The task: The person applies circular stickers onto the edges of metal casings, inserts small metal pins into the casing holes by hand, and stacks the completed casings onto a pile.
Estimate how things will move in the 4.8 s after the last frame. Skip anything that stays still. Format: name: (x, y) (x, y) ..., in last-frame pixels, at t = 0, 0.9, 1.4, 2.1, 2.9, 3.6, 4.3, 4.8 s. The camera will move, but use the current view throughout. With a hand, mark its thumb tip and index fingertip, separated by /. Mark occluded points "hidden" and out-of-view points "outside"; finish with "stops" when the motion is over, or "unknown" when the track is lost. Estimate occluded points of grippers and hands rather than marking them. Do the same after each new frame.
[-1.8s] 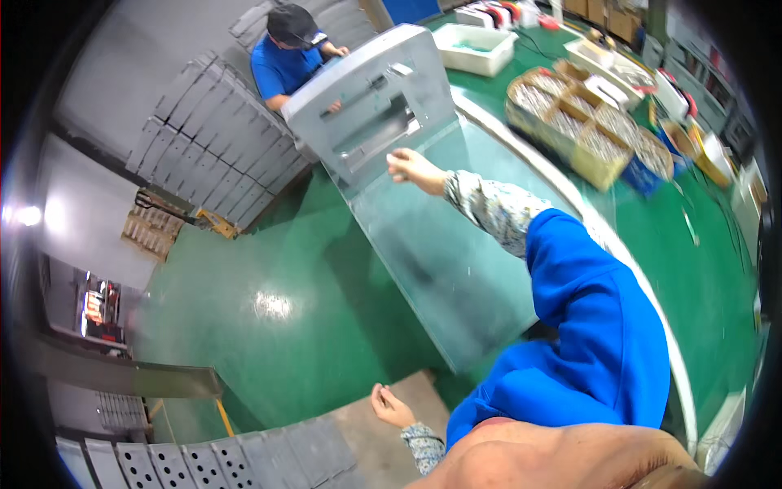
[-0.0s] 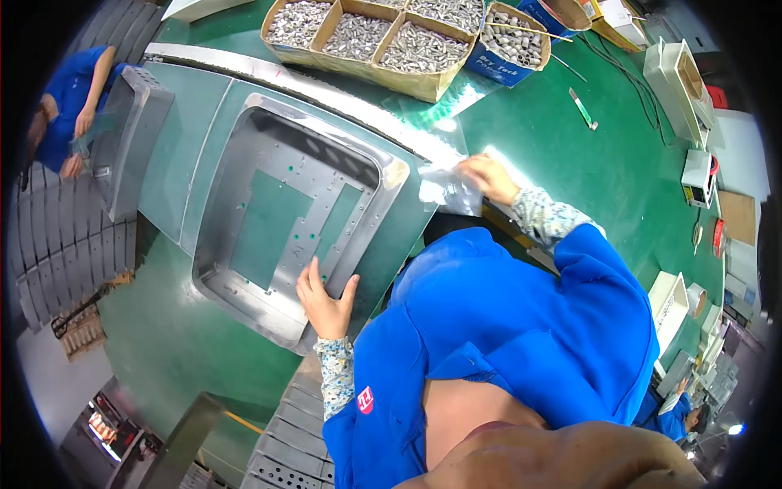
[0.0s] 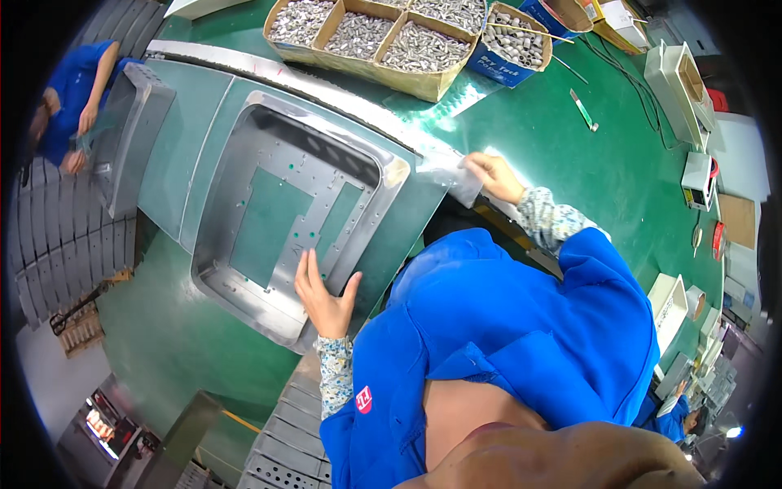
clear sheet of green round stickers: (450, 178) (342, 311) (360, 324) (380, 309) (318, 302) (226, 228) (235, 227) (225, 246)
left hand: (361, 275)/(315, 253) (333, 304)/(311, 294) (348, 305)/(344, 297) (356, 291)/(357, 287) (289, 290)/(289, 283) (230, 258)/(224, 258) (241, 250)/(235, 251) (230, 261)/(232, 253)
right hand: (464, 177)/(455, 167) (359, 293)/(342, 277) (361, 304)/(357, 290) (391, 214)/(395, 210) (337, 143)/(343, 141) (242, 141)/(242, 139) (243, 142)/(244, 138) (231, 150)/(230, 145)

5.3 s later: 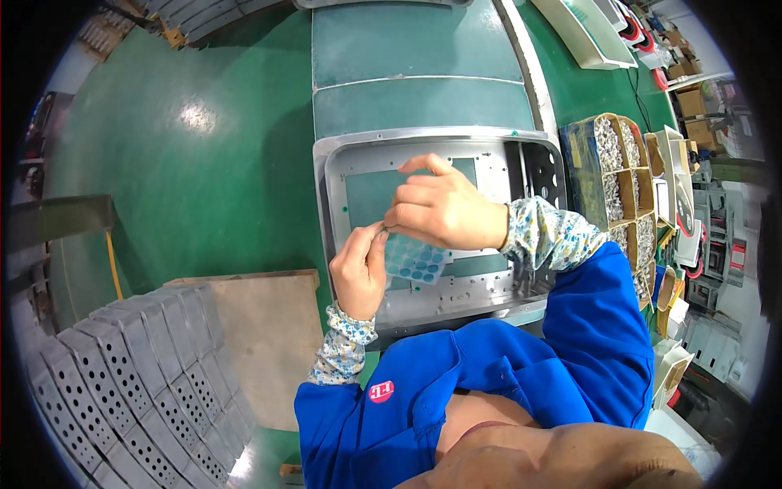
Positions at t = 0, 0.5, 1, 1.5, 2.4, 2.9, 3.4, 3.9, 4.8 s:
clear sheet of green round stickers: (413, 254) (398, 227) (402, 228) (402, 215) (573, 307) (571, 285) (585, 292) stops
thin wooden stick: hidden hidden hidden hidden (645, 286) (645, 286) (632, 278) (572, 288) (498, 200)
left hand: (384, 232)/(382, 223) (368, 217)/(370, 211) (371, 220)/(373, 212) (364, 210)/(365, 202) (551, 318)/(561, 302) (551, 306)/(560, 287) (568, 297)/(569, 290) (562, 277)/(564, 278) (438, 219)/(434, 195)
right hand: (402, 230)/(403, 220) (391, 137)/(393, 135) (390, 137)/(391, 136) (385, 132)/(393, 126) (582, 310)/(584, 309) (618, 294)/(630, 291) (628, 278)/(632, 274) (569, 290)/(570, 277) (520, 181)/(527, 173)

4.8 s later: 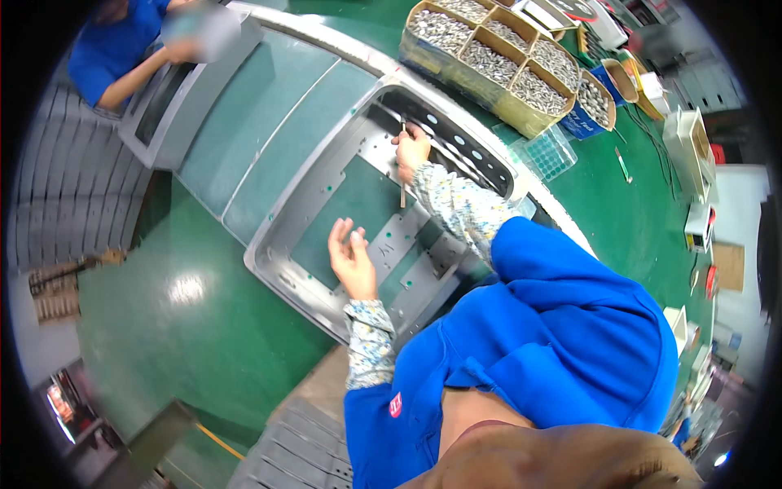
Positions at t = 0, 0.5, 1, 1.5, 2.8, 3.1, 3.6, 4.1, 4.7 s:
thin wooden stick: (403, 165) (388, 156) (585, 88) (590, 85) hidden hidden hidden hidden hidden
handful of small metal pins: hidden hidden hidden (525, 91) (329, 269) (328, 279) (326, 279) (336, 275) (342, 232)
left hand: (355, 234)/(341, 220) (372, 236)/(363, 224) (354, 240)/(346, 229) (431, 219)/(428, 211) (322, 266)/(326, 258) (311, 272)/(315, 265) (310, 277)/(312, 267) (312, 266)/(327, 256) (327, 225)/(333, 217)
right hand: (402, 135)/(403, 122) (402, 126)/(407, 118) (587, 80)/(588, 72) (521, 89)/(526, 86) (326, 267)/(306, 266) (307, 253)/(301, 253) (298, 251)/(291, 251) (314, 260)/(312, 260) (329, 191)/(328, 188)

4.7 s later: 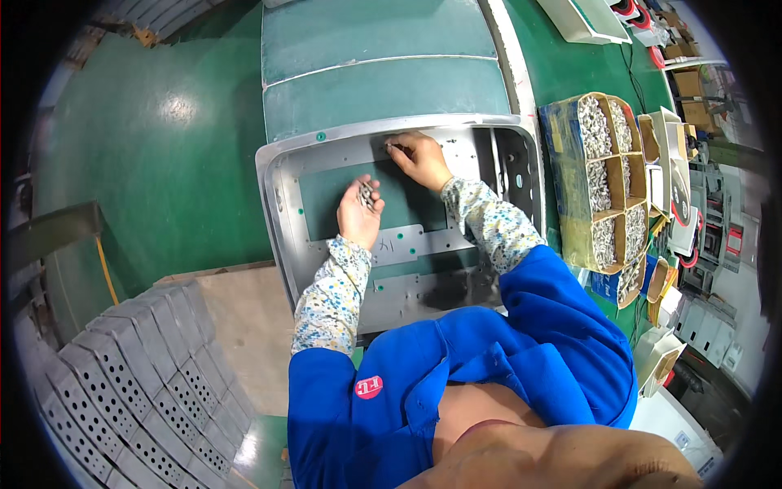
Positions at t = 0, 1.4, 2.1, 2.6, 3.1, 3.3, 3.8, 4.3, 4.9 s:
handful of small metal pins: (365, 196) (398, 195) (416, 186) (420, 204) (423, 201) (422, 203) (417, 204) (419, 205) (447, 243)
left hand: (358, 178)/(369, 175) (398, 177)/(404, 175) (420, 170)/(428, 173) (422, 188)/(431, 185) (424, 180)/(434, 182) (425, 178)/(436, 188) (422, 191)/(431, 195) (426, 189)/(427, 186) (457, 227)/(458, 226)
right hand: (388, 152)/(389, 148) (463, 147)/(468, 141) (450, 146)/(459, 147) (487, 158)/(482, 148) (478, 155)/(481, 149) (477, 155)/(481, 152) (453, 183)/(454, 180) (453, 188)/(458, 189) (467, 241)/(465, 234)

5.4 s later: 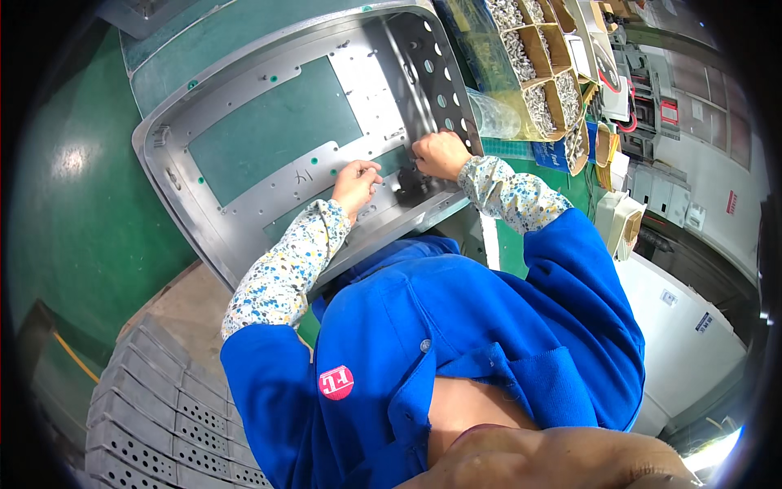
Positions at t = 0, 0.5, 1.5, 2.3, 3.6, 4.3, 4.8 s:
handful of small metal pins: (369, 182) (379, 181) (367, 187) (336, 186) (308, 212) (258, 260) (270, 246)
left hand: (373, 169)/(378, 168) (386, 157)/(388, 181) (372, 175)/(374, 174) (331, 157)/(346, 175) (317, 188)/(317, 189) (240, 244)/(242, 227) (280, 229)/(280, 222)
right hand: (421, 161)/(425, 157) (394, 174)/(393, 166) (413, 178)/(415, 173) (388, 186)/(390, 175) (389, 195)/(392, 190) (314, 202)/(310, 199) (352, 233)/(346, 237)

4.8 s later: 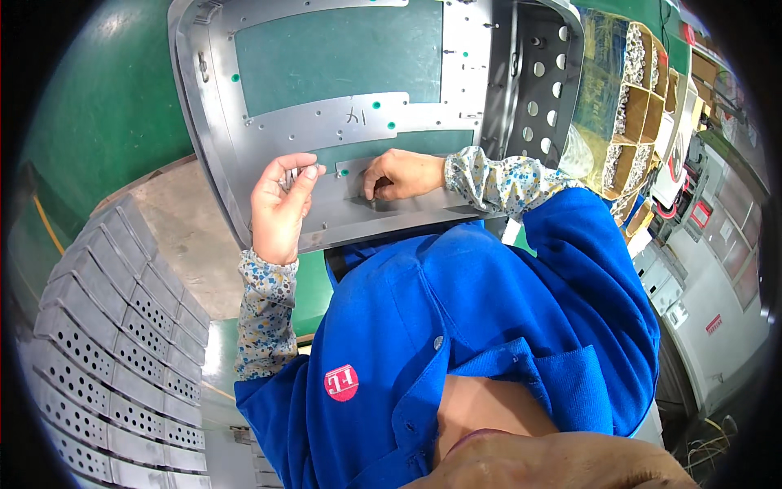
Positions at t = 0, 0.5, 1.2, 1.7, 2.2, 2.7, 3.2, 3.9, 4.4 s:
handful of small metal pins: (291, 183) (311, 193) (279, 205) (277, 217) (278, 254) (260, 273) (248, 286) (253, 273) (263, 258)
left hand: (311, 169)/(312, 159) (312, 163)/(322, 185) (270, 183)/(274, 168) (263, 191)/(270, 166) (265, 231)/(277, 222) (249, 272)/(248, 250) (234, 287)/(223, 271) (235, 269)/(236, 249) (239, 239)/(265, 234)
right hand: (381, 195)/(372, 197) (326, 182)/(325, 179) (330, 223)/(327, 222) (302, 199)/(293, 186) (341, 176)/(334, 175) (356, 176)/(348, 171) (342, 195)/(337, 190) (295, 179)/(291, 176) (274, 249)/(266, 232)

